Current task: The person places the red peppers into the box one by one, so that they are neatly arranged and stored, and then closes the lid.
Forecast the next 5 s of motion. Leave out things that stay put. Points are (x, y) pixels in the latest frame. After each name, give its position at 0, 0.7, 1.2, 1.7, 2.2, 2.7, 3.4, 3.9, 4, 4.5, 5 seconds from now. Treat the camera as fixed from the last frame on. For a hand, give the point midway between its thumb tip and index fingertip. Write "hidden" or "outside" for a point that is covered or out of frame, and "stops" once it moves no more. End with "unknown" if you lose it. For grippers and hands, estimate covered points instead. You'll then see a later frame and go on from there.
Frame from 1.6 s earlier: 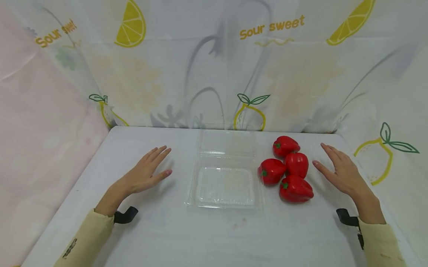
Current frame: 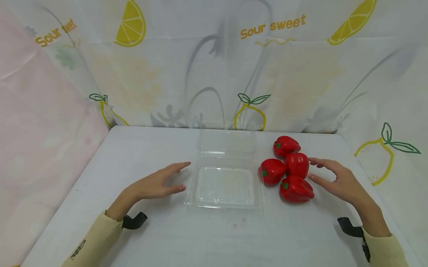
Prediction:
red bell pepper: (296, 189) (296, 189) (296, 189) (296, 189) (296, 190) (296, 193) (297, 198) stops
right hand: (307, 169) (302, 178) (298, 182) (296, 186) (294, 186) (295, 188) stops

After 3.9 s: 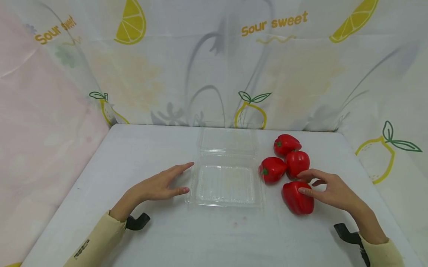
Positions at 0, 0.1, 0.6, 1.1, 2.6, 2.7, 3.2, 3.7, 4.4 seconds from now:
red bell pepper: (298, 197) (298, 198) (297, 197) (296, 196) (293, 190) (292, 188) (274, 175) (257, 175) (231, 182)
right hand: (296, 185) (295, 185) (297, 184) (298, 187) (297, 189) (296, 187) (279, 175) (260, 174) (233, 181)

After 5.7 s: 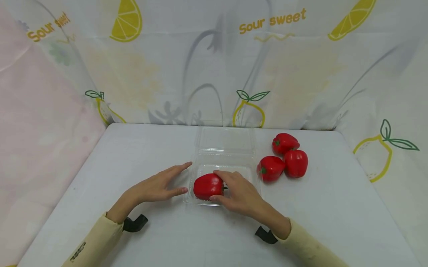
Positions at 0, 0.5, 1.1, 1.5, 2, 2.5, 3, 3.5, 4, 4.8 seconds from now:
right hand: (209, 188) (207, 187) (219, 184) (234, 177) (255, 170) (273, 165) (282, 161) (287, 160) (290, 162) (295, 165)

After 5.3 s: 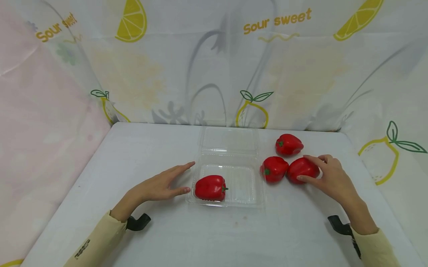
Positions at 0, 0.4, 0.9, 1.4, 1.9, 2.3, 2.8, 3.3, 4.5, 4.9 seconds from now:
red bell pepper: (303, 171) (303, 171) (304, 173) (306, 172) (305, 168) (295, 164) (279, 163) (265, 169) (244, 183) (244, 186)
right hand: (301, 170) (303, 172) (303, 173) (306, 172) (306, 168) (296, 164) (281, 163) (265, 168) (243, 184) (241, 187)

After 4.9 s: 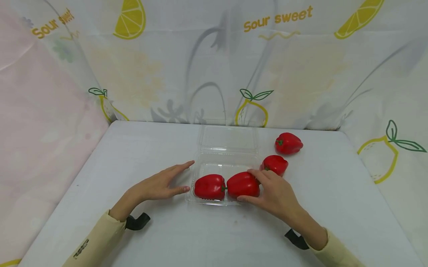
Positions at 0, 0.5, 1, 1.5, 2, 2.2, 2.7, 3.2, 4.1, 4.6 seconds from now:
right hand: (241, 186) (243, 190) (246, 192) (252, 184) (267, 174) (269, 171) (273, 168) (276, 169) (285, 170) (285, 169)

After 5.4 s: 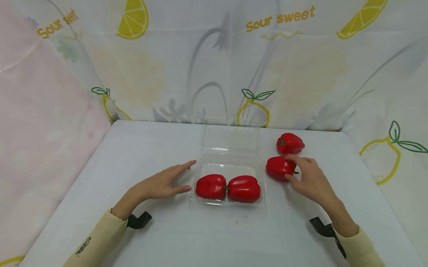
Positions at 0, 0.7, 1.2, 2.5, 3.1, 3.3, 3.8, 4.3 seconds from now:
red bell pepper: (281, 168) (280, 168) (281, 168) (258, 154) (235, 154) (229, 155) (219, 159) (214, 162)
right hand: (284, 170) (281, 169) (283, 169) (259, 155) (235, 154) (229, 155) (218, 160) (213, 162)

